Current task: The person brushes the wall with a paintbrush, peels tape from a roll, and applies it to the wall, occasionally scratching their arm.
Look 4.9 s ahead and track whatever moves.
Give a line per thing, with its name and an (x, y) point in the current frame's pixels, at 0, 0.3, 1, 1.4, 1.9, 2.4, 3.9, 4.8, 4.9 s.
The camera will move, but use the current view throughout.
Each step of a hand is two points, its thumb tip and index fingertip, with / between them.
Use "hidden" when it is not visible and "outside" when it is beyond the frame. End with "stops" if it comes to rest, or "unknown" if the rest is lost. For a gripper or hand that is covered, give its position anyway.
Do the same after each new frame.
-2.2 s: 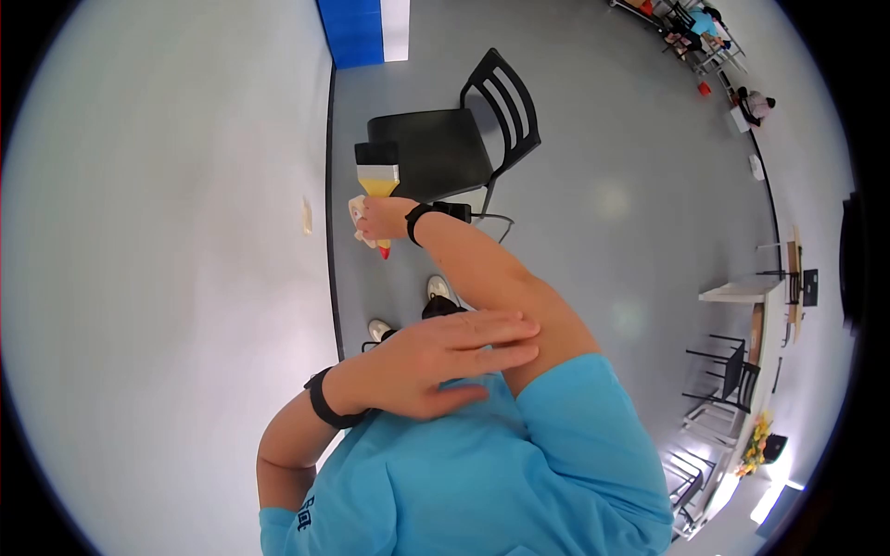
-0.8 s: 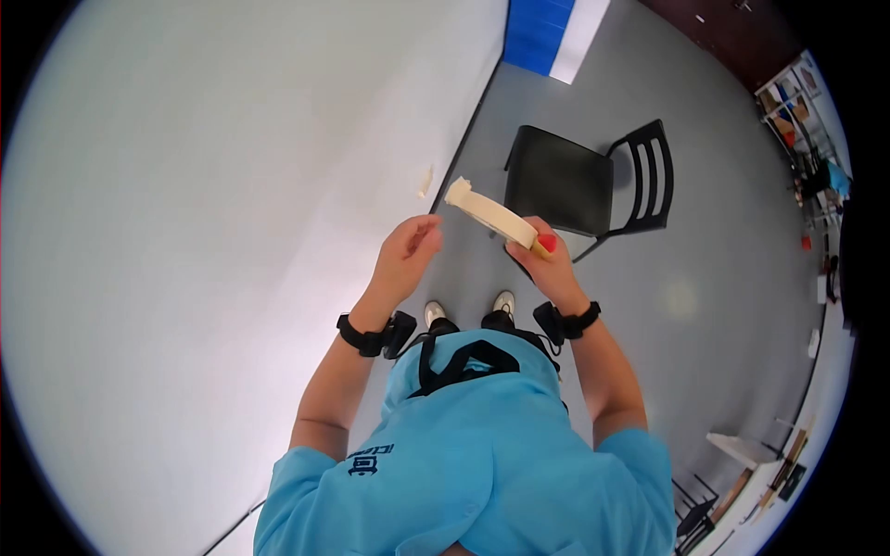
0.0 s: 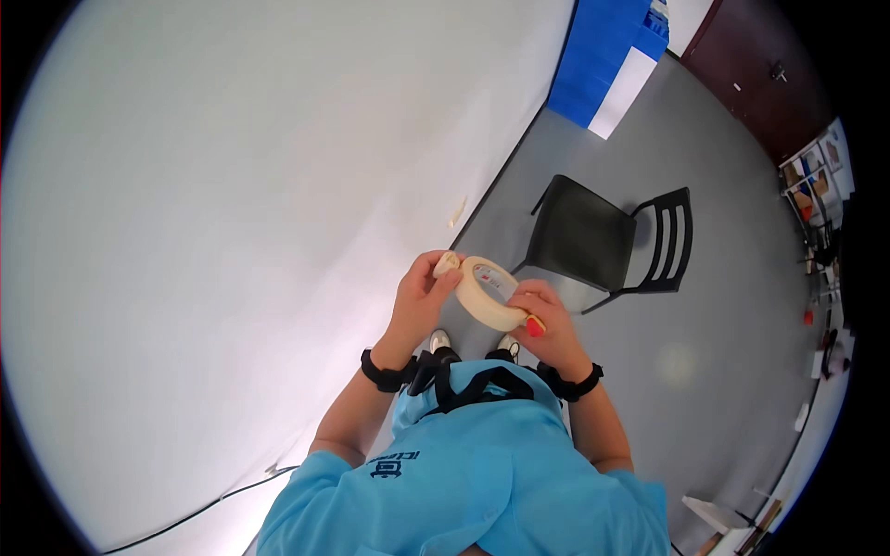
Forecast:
yellow paintbrush with black bristles and red tip: (531, 321) (550, 290) (217, 288) (97, 404) outside outside (192, 442) (440, 103) (419, 130)
roll of beige masking tape: (491, 293) (432, 294) (379, 327) (347, 364) (362, 335) (422, 325) (326, 445) (348, 424) (348, 425)
left hand: (456, 272)/(459, 258) (396, 269)/(397, 253) (352, 305)/(349, 286) (310, 341)/(311, 330) (335, 317)/(335, 298) (388, 305)/(387, 289) (298, 435)/(294, 419) (314, 414)/(312, 399) (314, 414)/(310, 399)
right hand: (507, 329)/(507, 303) (518, 294)/(514, 278) (286, 336)/(275, 320) (125, 429)/(116, 419) outside outside (217, 449)/(207, 450) (438, 121)/(443, 114) (415, 147)/(417, 144)

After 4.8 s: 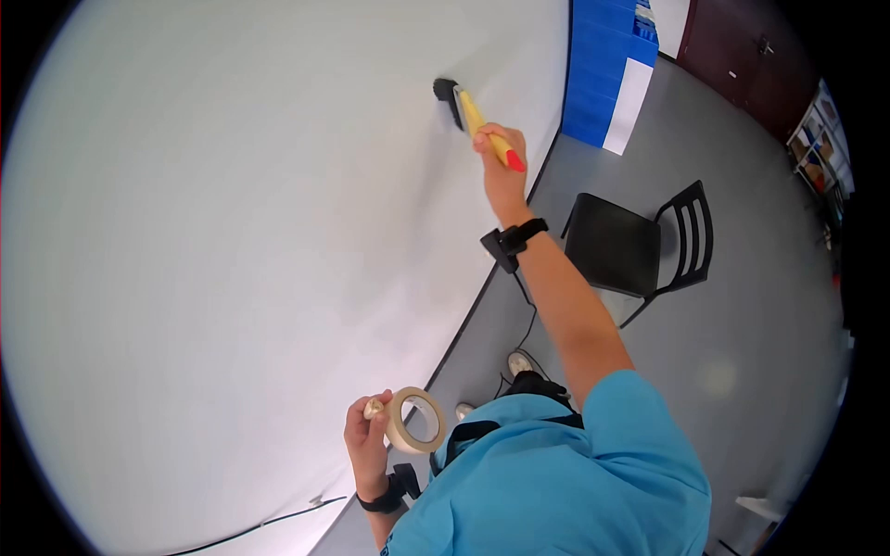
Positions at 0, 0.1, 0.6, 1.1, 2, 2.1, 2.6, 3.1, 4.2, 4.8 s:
yellow paintbrush with black bristles and red tip: (478, 125) (464, 148) (373, 365) (348, 389) (502, 224) (499, 221) (516, 55) (499, 204) (410, 143) (462, 266)
roll of beige masking tape: (414, 420) (414, 420) (413, 446) (414, 456) (439, 415) (442, 410) (448, 403) (444, 399) (439, 419) (429, 429)
left hand: (381, 411)/(378, 398) (381, 412)/(377, 399) (388, 430)/(387, 416) (395, 445)/(394, 428) (418, 403)/(417, 385) (422, 397)/(421, 379) (428, 391)/(425, 374) (420, 391)/(418, 372) (414, 406)/(412, 390) (404, 420)/(400, 405)
right hand: (478, 139)/(482, 134) (462, 162)/(464, 160) (386, 399)/(381, 391) (366, 402)/(364, 400) (507, 210)/(505, 214) (504, 208)/(501, 213) (558, 67)/(544, 65) (516, 206)/(510, 207) (470, 132)/(451, 129) (482, 267)/(478, 267)

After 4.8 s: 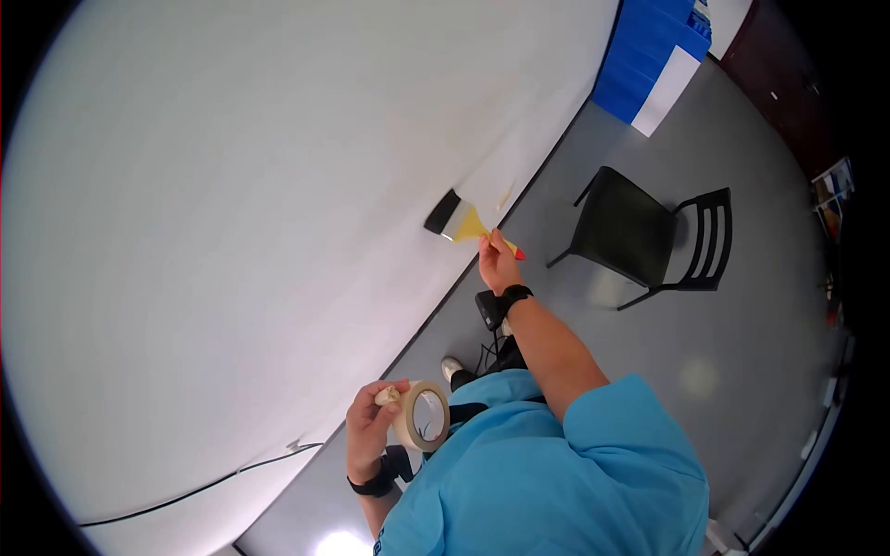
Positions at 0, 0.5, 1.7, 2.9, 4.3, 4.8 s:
yellow paintbrush with black bristles and red tip: (474, 227) (460, 237) (427, 283) (476, 229) (288, 386) (430, 274)
roll of beige masking tape: (423, 416) (423, 418) (373, 467) (448, 507) (379, 515) (369, 513)
left hand: (397, 403)/(394, 385) (399, 404)/(398, 386) (355, 453)/(357, 438) (428, 501)/(426, 487) (359, 505)/(359, 494) (350, 504)/(347, 492)
right hand: (496, 232)/(491, 230) (473, 228)/(467, 230) (450, 294)/(446, 290) (519, 254)/(513, 252) (367, 406)/(348, 391) (456, 287)/(448, 283)

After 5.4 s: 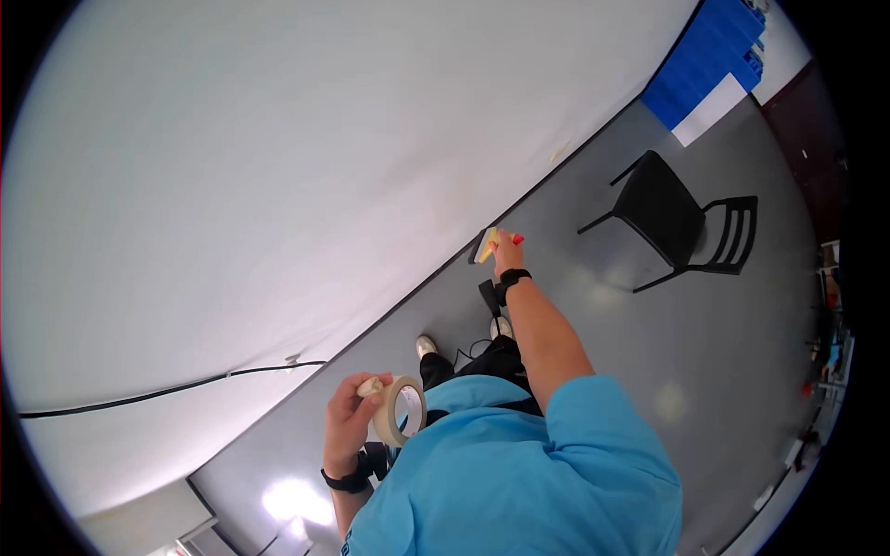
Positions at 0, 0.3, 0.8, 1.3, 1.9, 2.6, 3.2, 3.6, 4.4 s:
yellow paintbrush with black bristles and red tip: (492, 242) (503, 203) (388, 314) (547, 197) (403, 315) (463, 180) (418, 309) (280, 227) (392, 303)
left hand: (378, 395)/(378, 379) (386, 392)/(386, 375) (393, 388)/(395, 372) (387, 397)/(389, 379) (391, 400)/(393, 384) (383, 405)/(386, 388) (381, 398)/(384, 382) (381, 397)/(385, 380) (374, 402)/(376, 386)
right hand: (501, 228)/(498, 232) (501, 200)/(499, 203) (398, 319)/(397, 315) (544, 190)/(542, 192) (417, 333)/(412, 328) (445, 228)/(452, 220) (418, 319)/(424, 314) (317, 267)/(315, 249) (404, 336)/(404, 330)

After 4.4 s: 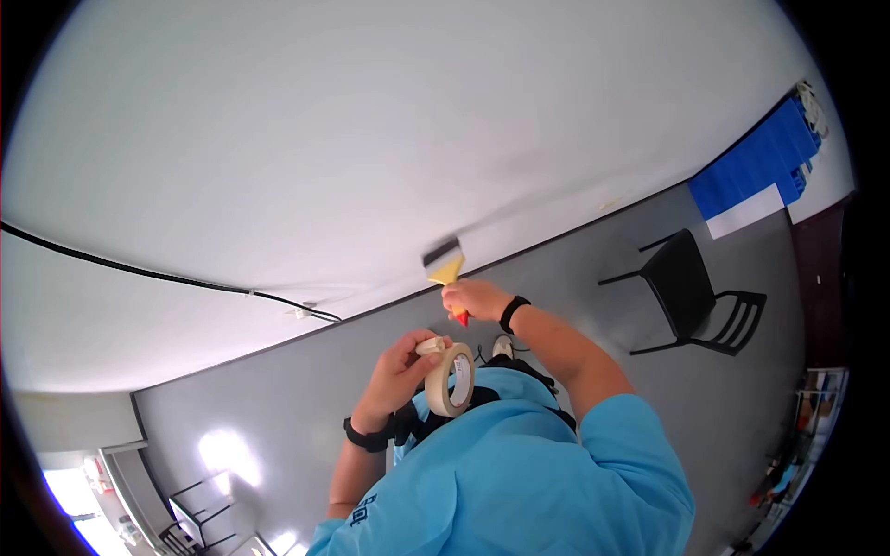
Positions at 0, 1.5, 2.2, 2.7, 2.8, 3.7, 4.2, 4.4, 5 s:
yellow paintbrush with black bristles and red tip: (451, 277) (469, 285) (464, 313) (462, 336) (463, 340) (440, 369) (478, 379) (497, 389) (514, 419)
roll of beige masking tape: (451, 379) (431, 382) (399, 332) (397, 327) (396, 328) (390, 344) (421, 354) (436, 366) (453, 384)
left hand: (438, 355)/(441, 341) (415, 360)/(417, 343) (360, 308)/(363, 295) (347, 299)/(355, 289) (348, 301)/(351, 292) (352, 319)/(359, 309) (376, 320)/(386, 298) (399, 345)/(410, 323) (420, 347)/(432, 335)
right hand: (450, 311)/(453, 306) (451, 304)/(457, 304) (442, 327)/(436, 311) (423, 379)/(417, 352) (419, 379)/(415, 354) (396, 392)/(399, 372) (427, 405)/(432, 380) (442, 416)/(447, 394) (449, 436)/(455, 412)

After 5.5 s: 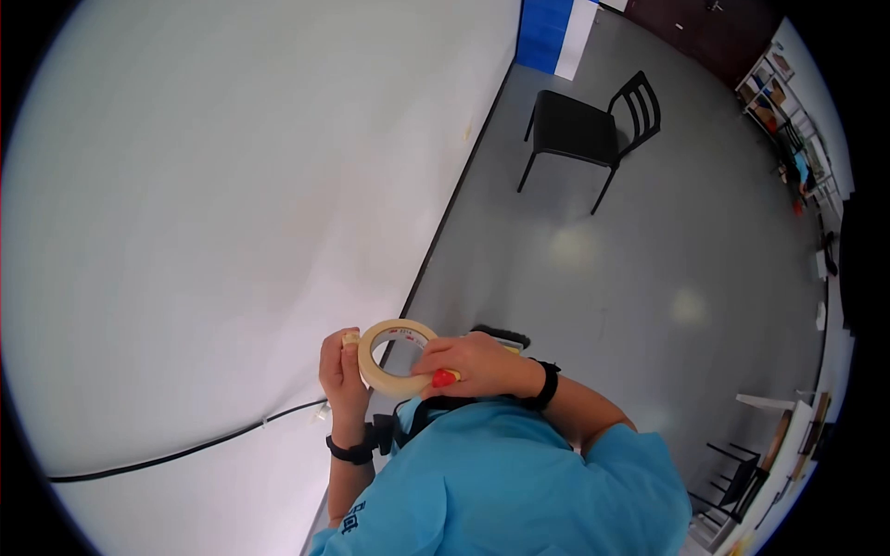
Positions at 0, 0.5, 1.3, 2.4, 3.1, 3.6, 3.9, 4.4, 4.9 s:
yellow paintbrush with black bristles and red tip: (481, 352) (459, 384) (477, 385) (454, 383) (430, 370) (440, 364) (448, 358) (453, 356) (457, 341)
roll of beige masking tape: (399, 359) (380, 381) (393, 368) (392, 367) (375, 364) (384, 364) (393, 364) (390, 343) (398, 329)
left hand: (350, 344)/(358, 335) (333, 353)/(349, 339) (347, 341)/(352, 340) (345, 341)/(361, 325) (334, 353)/(341, 346) (347, 359)/(352, 346) (358, 362)/(358, 351) (354, 336)/(344, 331) (366, 332)/(357, 327)
right hand: (428, 401)/(419, 377) (405, 424)/(397, 398) (410, 414)/(401, 386) (422, 410)/(406, 380) (400, 398)/(385, 373) (408, 397)/(395, 373) (412, 395)/(400, 373) (394, 374)/(394, 356) (395, 352)/(397, 339)

